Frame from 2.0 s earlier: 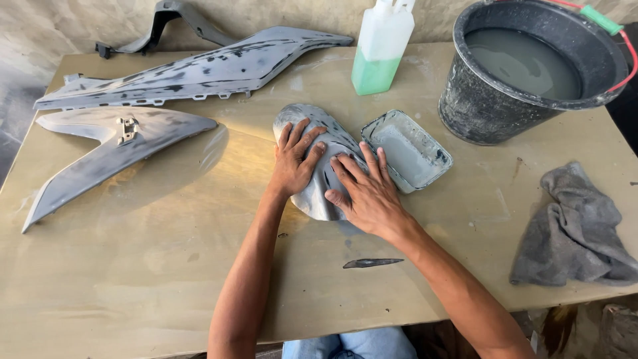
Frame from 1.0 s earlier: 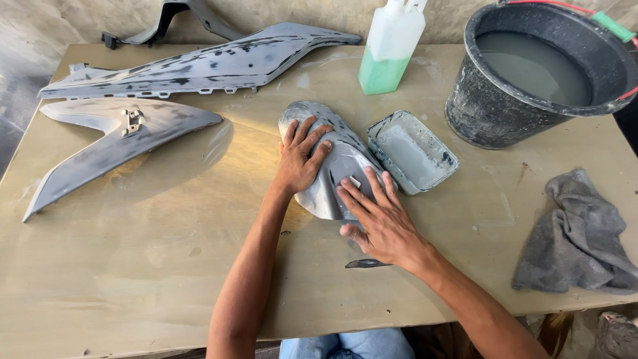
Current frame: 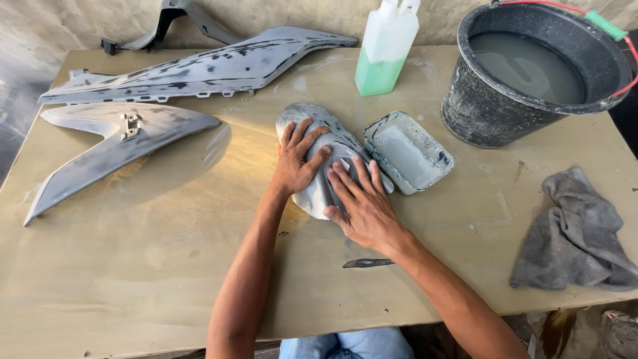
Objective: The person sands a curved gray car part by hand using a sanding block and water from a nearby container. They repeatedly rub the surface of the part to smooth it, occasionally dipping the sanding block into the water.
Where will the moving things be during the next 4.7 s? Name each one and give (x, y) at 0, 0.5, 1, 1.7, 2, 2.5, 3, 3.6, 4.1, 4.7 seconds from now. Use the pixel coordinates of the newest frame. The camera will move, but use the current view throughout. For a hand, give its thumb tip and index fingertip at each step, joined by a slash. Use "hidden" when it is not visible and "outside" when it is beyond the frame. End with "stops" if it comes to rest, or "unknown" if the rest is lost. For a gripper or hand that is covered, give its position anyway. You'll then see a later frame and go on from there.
small piece of sandpaper: (343, 164) (342, 160) (345, 159) (346, 160) (355, 186) (351, 177) (347, 167) stops
right hand: (323, 212)/(329, 172) (326, 204)/(328, 167) (326, 204)/(331, 165) (326, 205)/(331, 166) (335, 240)/(340, 193) (330, 227)/(336, 183) (326, 215)/(331, 173) (327, 216)/(333, 173) (324, 210)/(331, 169) (327, 210)/(332, 170)

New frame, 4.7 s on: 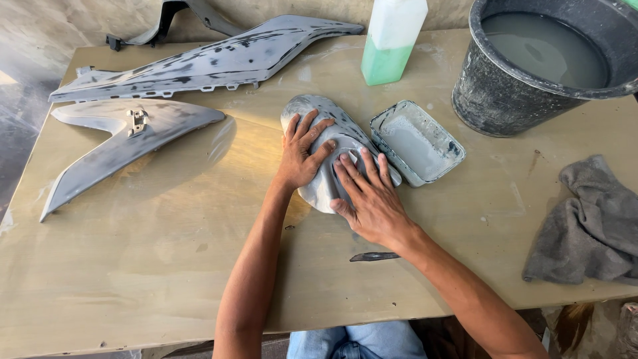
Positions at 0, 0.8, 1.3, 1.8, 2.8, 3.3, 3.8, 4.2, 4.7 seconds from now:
small piece of sandpaper: (352, 158) (363, 183) (362, 178) (360, 169) (355, 154) (355, 157) (355, 164) (358, 176) (355, 173)
right hand: (330, 205)/(336, 165) (342, 236)/(347, 189) (341, 231)/(345, 185) (337, 221)/(343, 176) (352, 181)/(339, 166) (329, 213)/(340, 165) (336, 228)/(342, 172) (341, 239)/(345, 185) (358, 205)/(341, 180)

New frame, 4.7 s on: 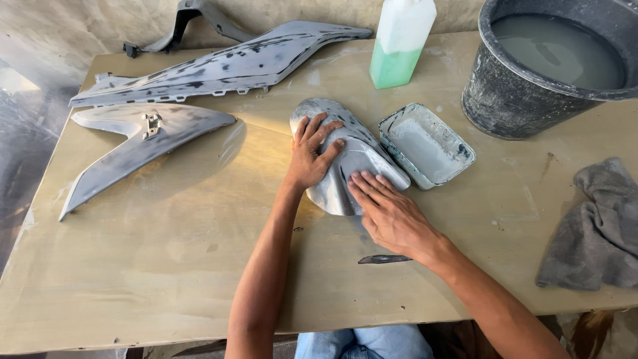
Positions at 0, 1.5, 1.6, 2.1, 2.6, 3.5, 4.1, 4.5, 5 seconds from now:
small piece of sandpaper: (361, 175) (389, 132) (384, 140) (359, 180) (355, 168) (355, 155) (355, 155) (361, 163) (364, 167)
right hand: (364, 207)/(347, 182) (399, 132)/(383, 122) (380, 146)/(363, 136) (372, 203)/(349, 189) (345, 198)/(347, 170) (346, 192)/(352, 160) (345, 191)/(351, 159) (351, 200)/(359, 166) (354, 205)/(362, 169)

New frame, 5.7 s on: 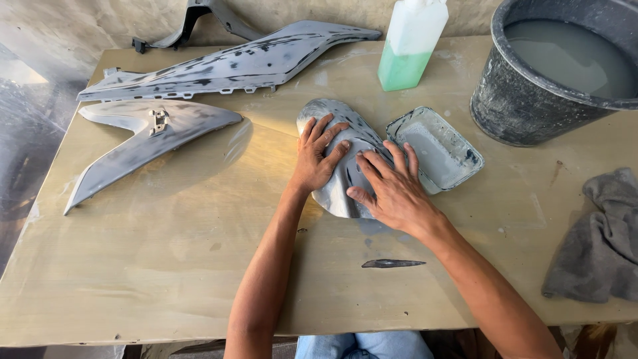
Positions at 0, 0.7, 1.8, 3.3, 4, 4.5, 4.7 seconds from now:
small piece of sandpaper: (362, 155) (361, 156) (363, 154) (364, 166) (358, 164) (359, 165) (366, 175)
right hand: (349, 190)/(360, 158) (350, 193)/(358, 159) (347, 190)/(359, 157) (371, 186)/(360, 168) (365, 177)/(355, 170) (367, 180)/(356, 169) (376, 189)/(363, 177)

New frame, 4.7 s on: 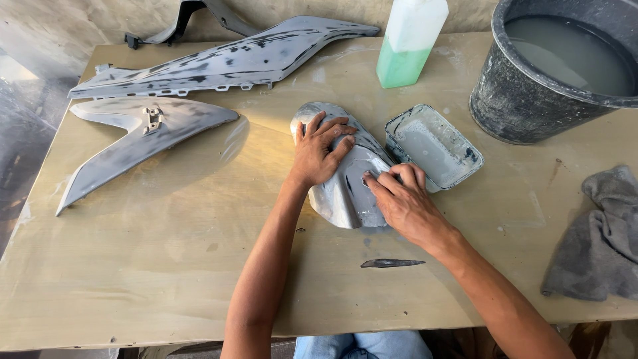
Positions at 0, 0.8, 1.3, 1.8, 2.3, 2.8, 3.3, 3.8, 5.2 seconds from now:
small piece of sandpaper: (367, 177) (357, 167) (358, 166) (358, 165) (358, 165) (358, 165) (360, 167) (360, 167) (372, 182)
right hand: (377, 191)/(363, 178) (365, 177)/(355, 167) (367, 178)/(355, 166) (368, 176)/(356, 166) (366, 177)/(356, 165) (366, 177)/(355, 165) (369, 180)/(358, 167) (369, 181)/(358, 167) (381, 196)/(368, 180)

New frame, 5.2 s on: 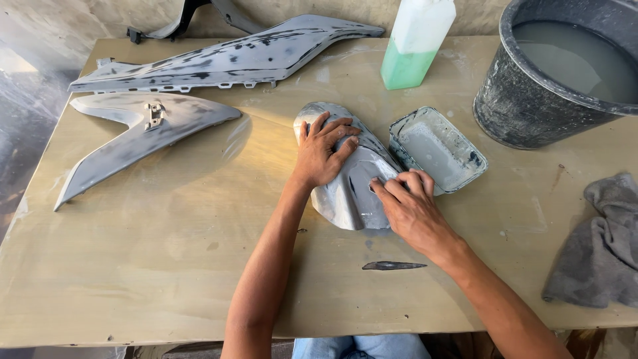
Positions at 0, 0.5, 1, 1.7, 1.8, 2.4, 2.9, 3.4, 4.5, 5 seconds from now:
small piece of sandpaper: (375, 183) (373, 182) (372, 175) (364, 164) (361, 163) (355, 167) (356, 165) (359, 163) (352, 165) (358, 162)
right hand: (384, 197)/(371, 181) (384, 197)/(371, 181) (382, 188)/(370, 173) (375, 175)/(363, 162) (370, 176)/(359, 164) (359, 178)/(355, 172) (361, 167)/(355, 167) (369, 171)/(358, 167) (369, 177)/(352, 169) (375, 173)/(359, 166)

